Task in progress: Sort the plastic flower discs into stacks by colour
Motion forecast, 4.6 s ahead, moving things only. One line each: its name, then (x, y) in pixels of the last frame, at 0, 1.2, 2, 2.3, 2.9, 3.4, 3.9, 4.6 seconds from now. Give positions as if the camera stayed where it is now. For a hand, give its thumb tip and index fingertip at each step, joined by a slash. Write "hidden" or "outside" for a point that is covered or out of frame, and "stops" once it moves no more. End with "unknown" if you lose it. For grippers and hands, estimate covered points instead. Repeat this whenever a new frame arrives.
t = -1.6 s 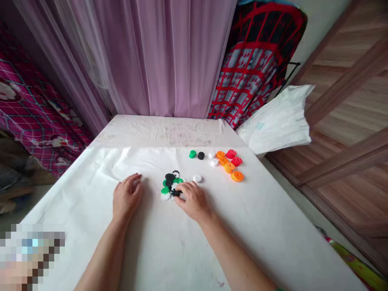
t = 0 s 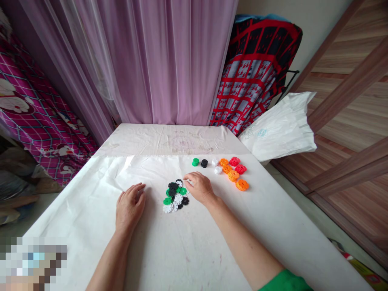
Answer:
black flower disc: (173, 187) (209, 160) (204, 163) (204, 163) (204, 163) (204, 163) hidden hidden
black flower disc: hidden hidden hidden hidden (177, 190) (210, 161) (205, 163) (204, 162)
right hand: (188, 181)/(183, 181) (211, 162)/(210, 159) (207, 165)/(203, 164) (176, 193)/(173, 191) (179, 194)/(173, 188) (211, 164)/(211, 157) (207, 163)/(206, 157) (182, 201)/(178, 196)

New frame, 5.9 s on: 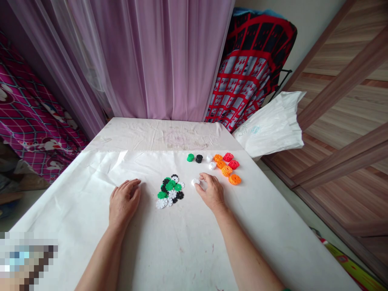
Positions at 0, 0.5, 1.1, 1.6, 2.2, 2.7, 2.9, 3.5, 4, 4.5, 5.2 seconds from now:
green flower disc: (169, 187) (169, 187) (171, 186) (192, 156) (190, 157) (190, 157) (190, 157) hidden hidden hidden hidden
green flower disc: hidden hidden hidden (172, 185) (172, 185) (171, 185) (171, 184) (192, 155) (190, 156) (190, 156) hidden
green flower disc: (178, 188) (178, 188) (178, 188) (178, 188) (178, 188) (178, 188) (178, 188) (178, 188) (178, 188) (177, 187) (192, 156)
right hand: (198, 183)/(199, 175) (181, 186)/(178, 181) (172, 188)/(169, 179) (194, 157)/(193, 150) (189, 168)/(185, 167) (172, 186)/(171, 180) (172, 187)/(170, 178) (194, 156)/(195, 147) (194, 165)/(189, 165) (180, 189)/(177, 186) (196, 155)/(195, 153)

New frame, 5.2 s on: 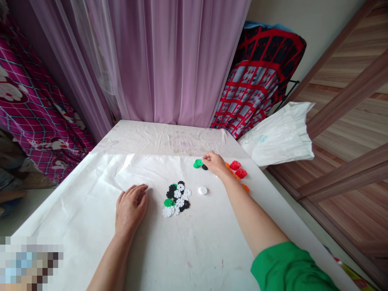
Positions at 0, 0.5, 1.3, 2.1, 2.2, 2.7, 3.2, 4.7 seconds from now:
green flower disc: (168, 203) (168, 203) (168, 203) (169, 202) (170, 202) (173, 200) (176, 199) (176, 199)
left hand: (144, 193)/(147, 188) (144, 193)/(147, 189) (142, 192)/(146, 187) (170, 211)/(164, 194) (168, 212)/(162, 199) (189, 203)/(183, 187) (142, 184)/(141, 176) (151, 178)/(150, 172)
right hand: (203, 161)/(202, 160) (204, 157)/(202, 157) (206, 194)/(207, 182) (209, 200)/(205, 191) (209, 202)/(204, 193) (207, 206)/(202, 198) (186, 207)/(184, 200) (194, 203)/(194, 194)

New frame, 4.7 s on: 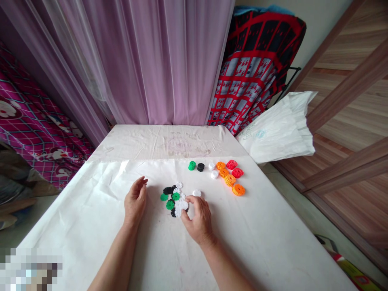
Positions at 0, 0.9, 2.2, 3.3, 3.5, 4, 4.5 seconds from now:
white flower disc: (184, 205) (197, 193) (196, 193) hidden hidden hidden hidden
white flower disc: hidden hidden (179, 210) (196, 194) (196, 194) (196, 194) hidden
white flower disc: hidden hidden hidden (179, 208) (179, 208) (179, 208) (197, 193)
right hand: (187, 208)/(187, 199) (201, 196)/(202, 187) (182, 211)/(177, 205) (199, 194)/(197, 191) (195, 202)/(191, 201) (180, 211)/(179, 208) (201, 194)/(199, 191)

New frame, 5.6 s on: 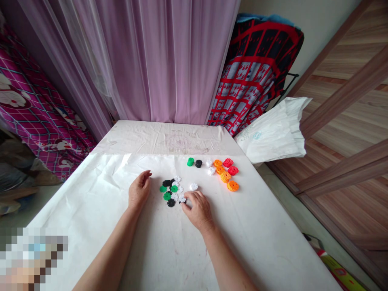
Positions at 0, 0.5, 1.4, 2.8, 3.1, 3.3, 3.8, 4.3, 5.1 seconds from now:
white flower disc: (182, 199) (181, 199) (195, 187) (194, 185) (194, 185) hidden hidden hidden hidden
white flower disc: (175, 197) (175, 197) (175, 197) (175, 197) (179, 195) (194, 188) stops
black flower disc: (182, 201) (182, 201) (182, 201) (182, 201) (182, 201) (182, 201) (182, 201) (179, 190) (181, 198)
green flower disc: (174, 188) (174, 188) (174, 188) (174, 188) (174, 188) (174, 188) (174, 188) (173, 187) (167, 183)
left hand: (148, 178)/(150, 172) (148, 178)/(150, 172) (147, 179)/(150, 172) (147, 179)/(150, 172) (148, 179)/(150, 172) (148, 178)/(150, 172) (182, 208)/(166, 183) (167, 189)/(159, 176) (167, 194)/(170, 190)
right hand: (185, 201)/(183, 199) (181, 202)/(181, 199) (197, 188)/(200, 184) (177, 200)/(176, 195) (180, 198)/(180, 193) (193, 190)/(195, 186) (197, 188)/(198, 184) (187, 191)/(182, 189) (184, 200)/(180, 198)

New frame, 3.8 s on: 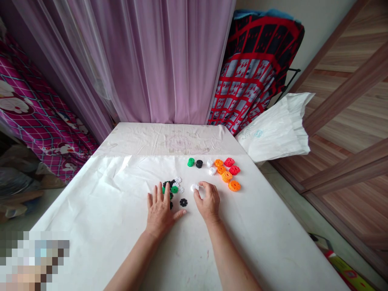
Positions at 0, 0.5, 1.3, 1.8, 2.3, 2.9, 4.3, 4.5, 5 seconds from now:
white flower disc: (181, 189) (180, 192) (180, 196) (181, 196) (181, 196) (181, 196) (181, 196) (181, 196) (195, 187)
black flower disc: (183, 202) (180, 192) (182, 200) (180, 203) (172, 198) stops
black flower disc: (171, 205) hidden hidden (158, 200) stops
green flower disc: (175, 190) (174, 189) (167, 185) stops
left hand: (183, 209)/(167, 184) (167, 191)/(159, 177) (168, 195)/(171, 192) (151, 191)/(156, 186) (131, 188)/(135, 181) (137, 188)/(140, 183) stops
right hand: (198, 189)/(199, 184) (187, 193)/(182, 190) (185, 201)/(181, 199) (182, 207)/(178, 206) (181, 200)/(176, 196) (188, 194)/(189, 191) (197, 193)/(194, 192) (184, 198)/(182, 197) (196, 189)/(197, 185)

